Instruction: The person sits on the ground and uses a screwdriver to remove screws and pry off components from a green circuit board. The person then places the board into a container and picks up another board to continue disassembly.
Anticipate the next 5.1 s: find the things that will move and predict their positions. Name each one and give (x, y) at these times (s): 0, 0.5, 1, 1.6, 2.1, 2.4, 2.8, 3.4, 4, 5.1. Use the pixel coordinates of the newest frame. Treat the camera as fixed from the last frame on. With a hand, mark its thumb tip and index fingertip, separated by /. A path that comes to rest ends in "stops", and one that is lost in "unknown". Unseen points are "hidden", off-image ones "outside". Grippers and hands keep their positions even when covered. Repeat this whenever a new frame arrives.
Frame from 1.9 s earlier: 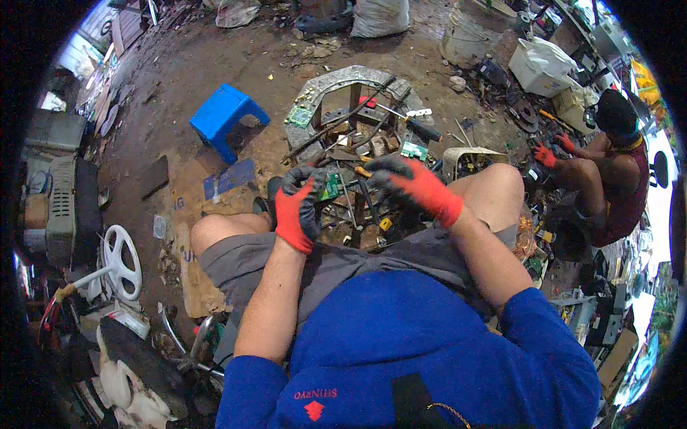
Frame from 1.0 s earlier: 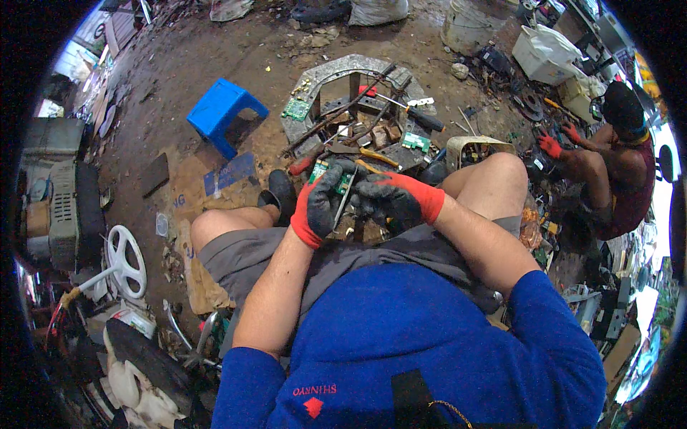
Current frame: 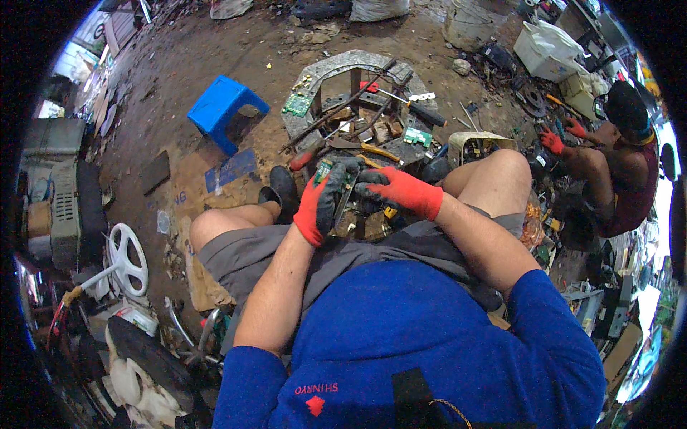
small green circuit board with metal bracket: (337, 179) (342, 181) (340, 185) (338, 176) (326, 177) (329, 175) (317, 173) (335, 196) (340, 204) (337, 202)
bunch of black stick antennas: (365, 189) (366, 187) (365, 191) (369, 178) (355, 182) (361, 181) (352, 179) (372, 182) (374, 188) (374, 190)
left hand: (342, 170)/(358, 167) (330, 164)/(358, 166) (333, 167)/(351, 169) (333, 174)/(335, 160) (320, 171)/(327, 160) (320, 170)/(330, 158) (319, 161)/(338, 159) (360, 199)/(352, 174) (367, 210)/(357, 188) (364, 209)/(354, 186)
right hand: (366, 193)/(355, 183) (364, 192)/(357, 180) (363, 197)/(356, 189) (363, 189)/(356, 169) (362, 191)/(358, 170) (362, 190)/(355, 171) (366, 187)/(354, 178) (381, 177)/(372, 166) (378, 185)/(365, 174) (382, 196)/(366, 181)

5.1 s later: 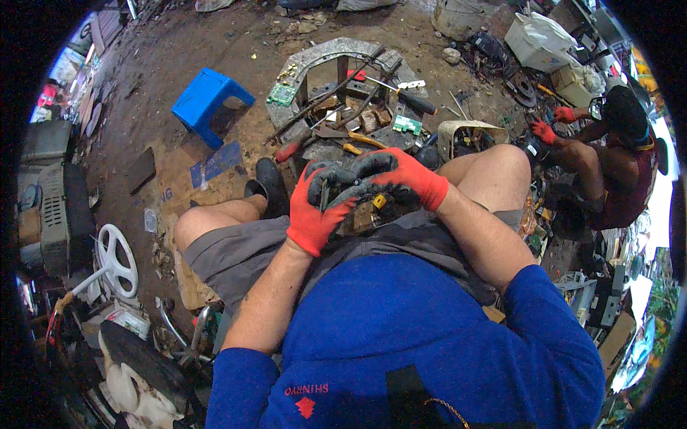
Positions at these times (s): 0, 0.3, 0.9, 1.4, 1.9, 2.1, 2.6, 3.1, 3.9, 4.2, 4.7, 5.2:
small green circuit board with metal bracket: (324, 193) (318, 189) (313, 189) (308, 185) (313, 188) (320, 192) (338, 186) (338, 182) (330, 187) (298, 181) (209, 164) (207, 157)
bunch of black stick antennas: (363, 180) (358, 178) (354, 175) (350, 173) (353, 174) (354, 181) (367, 187) (366, 177) (355, 178) (322, 181) hidden hidden
left hand: (353, 200)/(342, 176) (343, 190)/(338, 170) (323, 182)/(324, 166) (326, 172)/(337, 173) (327, 188)/(324, 164) (328, 191)/(327, 167) (341, 182)/(332, 173) (348, 187)/(336, 163) (335, 194)/(325, 167) (294, 178)/(286, 162) (186, 149)/(204, 147) (185, 144)/(199, 136)
right hand: (371, 186)/(354, 171) (368, 184)/(354, 172) (368, 179)/(356, 171) (369, 179)/(358, 173) (371, 173)/(359, 162) (364, 181)/(353, 172) (371, 200)/(364, 170) (369, 187)/(366, 166) (358, 193)/(350, 170) (328, 188)/(324, 164) (345, 223)/(345, 213) (353, 219)/(358, 217)

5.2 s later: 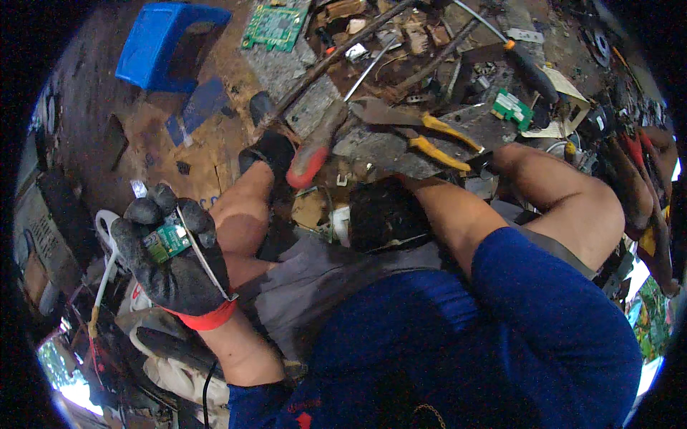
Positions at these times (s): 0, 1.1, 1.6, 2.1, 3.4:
small green circuit board with metal bracket: (170, 240) (173, 277) (170, 270) (164, 243) (404, 166)
left hand: (124, 239)/(135, 216) (135, 286)/(136, 254) (128, 283)/(142, 258) (129, 230)/(150, 211) (416, 179)/(413, 151)
right hand: (386, 159)/(391, 152) (377, 155)/(380, 154) (338, 152)/(347, 144) (328, 186)/(329, 165) (463, 220)/(450, 158)

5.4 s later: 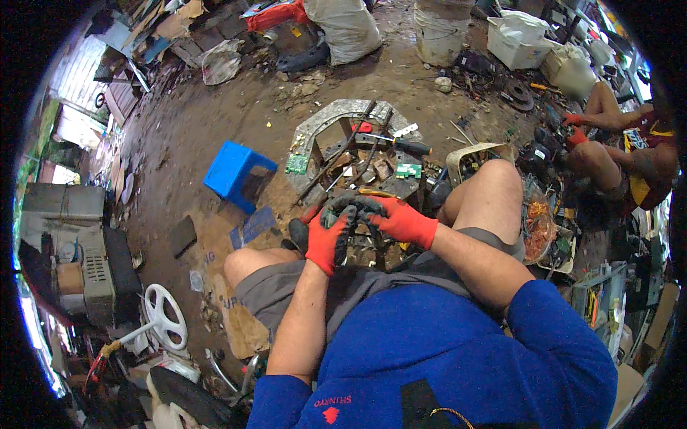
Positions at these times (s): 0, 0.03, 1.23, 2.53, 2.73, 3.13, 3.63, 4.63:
small green circuit board with metal bracket: (332, 219) (331, 218) (326, 221) (317, 221) (326, 219) (330, 222) (323, 224) (321, 221)
left hand: (348, 209)/(349, 203) (348, 209)/(350, 203) (343, 212)/(344, 205) (328, 210)/(331, 208) (338, 213)/(338, 207) (348, 214)/(346, 205) (337, 213)/(340, 206) (330, 209)/(341, 205)
right hand: (367, 219)/(357, 201) (367, 220)/(356, 202) (369, 220)/(363, 209) (372, 207)/(358, 195) (371, 208)/(361, 197) (364, 212)/(360, 203) (361, 222)/(355, 200) (365, 228)/(359, 215)

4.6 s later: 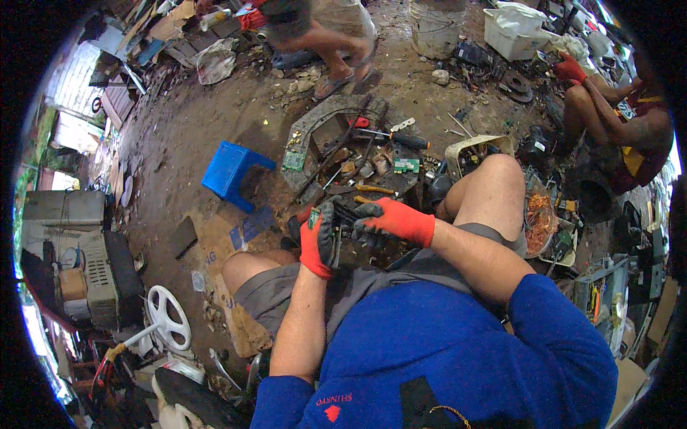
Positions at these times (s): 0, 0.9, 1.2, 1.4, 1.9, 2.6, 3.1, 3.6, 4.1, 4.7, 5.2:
small green circuit board with metal bracket: (318, 220) (313, 219) (313, 218) (316, 219) (320, 225) (324, 225) (302, 228) (270, 240) (264, 242) (267, 236) (277, 231)
bunch of black stick antennas: (348, 216) (350, 212) (350, 208) (352, 209) (354, 209) (356, 219) (334, 223) (300, 180) stops
left hand: (327, 207)/(338, 203) (327, 207)/(338, 204) (325, 210)/(332, 205) (328, 212)/(332, 206) (334, 217)/(332, 205) (339, 219)/(337, 207) (312, 218)/(314, 213) (271, 220)/(280, 216) (261, 224)/(270, 219) (257, 220)/(268, 213) (256, 219)/(275, 202)
right hand: (362, 225)/(356, 213) (362, 213)/(350, 205) (364, 214)/(352, 202) (364, 220)/(356, 203) (365, 219)/(355, 203) (366, 235)/(354, 221) (357, 225)/(349, 210) (316, 173)/(316, 168) (312, 171)/(312, 164) (314, 166)/(311, 161) (319, 153)/(314, 149)

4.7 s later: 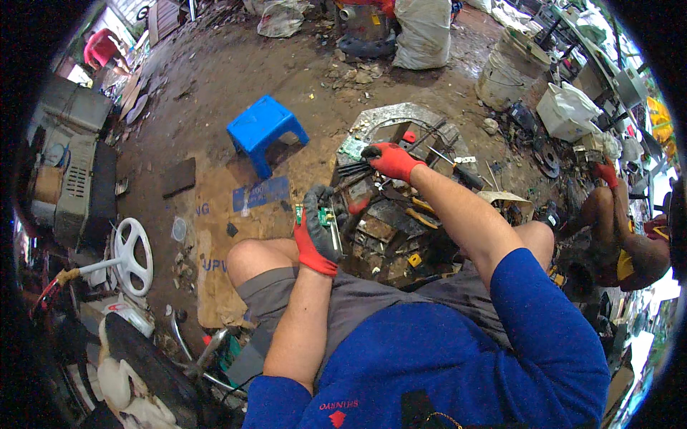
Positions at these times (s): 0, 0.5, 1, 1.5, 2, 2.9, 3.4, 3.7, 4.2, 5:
small green circuit board with metal bracket: (316, 216) (332, 214) (394, 218) (376, 201) (371, 191) (348, 203) (353, 204) (355, 205) stops
screwdriver with black and orange handle: (456, 169) (456, 169) (456, 169) (456, 169) (452, 167) (415, 232) (416, 232) (414, 234) (422, 233) (422, 233)
left hand: (311, 194)/(325, 192) (313, 194)/(338, 183) (374, 200)/(395, 186) (391, 199)/(395, 190) (392, 198)/(391, 185) (373, 206)/(366, 196) (375, 204)/(365, 190) (376, 209)/(366, 192) (379, 213)/(370, 192) (379, 213)/(368, 197)
right hand: (370, 162)/(366, 155) (387, 152)/(381, 146) (408, 246)/(401, 219) (423, 228)/(416, 215) (470, 185)/(473, 170) (437, 256)/(434, 231) (437, 251)/(429, 237) (439, 250)/(430, 236) (451, 233)/(429, 238) (448, 239)/(433, 242)

